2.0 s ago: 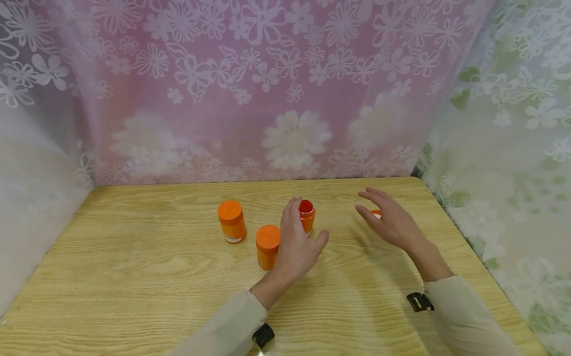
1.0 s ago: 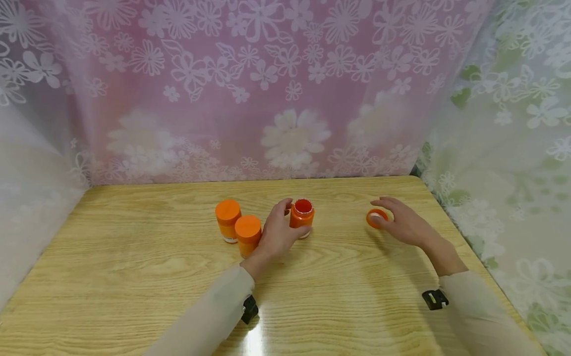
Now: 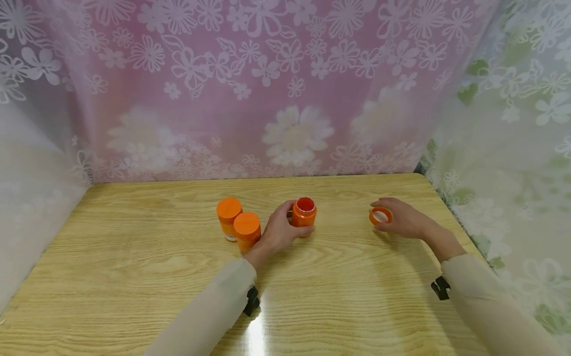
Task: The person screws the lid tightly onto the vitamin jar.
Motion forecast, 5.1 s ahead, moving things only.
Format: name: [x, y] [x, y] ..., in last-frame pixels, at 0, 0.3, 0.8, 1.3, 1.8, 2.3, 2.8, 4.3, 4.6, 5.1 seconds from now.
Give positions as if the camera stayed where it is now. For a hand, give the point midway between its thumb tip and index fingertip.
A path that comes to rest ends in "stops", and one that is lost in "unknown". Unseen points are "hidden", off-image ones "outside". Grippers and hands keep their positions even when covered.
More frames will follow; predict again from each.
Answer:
orange screw lid: [380, 217] [379, 216] [379, 215] [377, 214] [378, 215] [378, 214] [377, 214] [376, 214] [373, 214] [360, 204]
right hand: [378, 216] [376, 217] [376, 216] [376, 216] [376, 217] [376, 216] [376, 216] [375, 216] [371, 213] [357, 204]

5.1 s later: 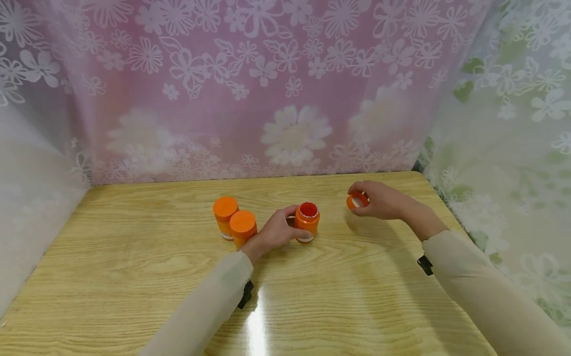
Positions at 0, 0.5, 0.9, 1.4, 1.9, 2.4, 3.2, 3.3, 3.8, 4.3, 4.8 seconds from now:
orange screw lid: [358, 202] [339, 197] [324, 192] [310, 190] [305, 192] [310, 198] [310, 204] [310, 204] [309, 208] stops
right hand: [355, 203] [335, 200] [321, 196] [308, 193] [306, 194] [316, 203] [316, 209] [315, 209] [309, 211] [308, 211] [307, 216]

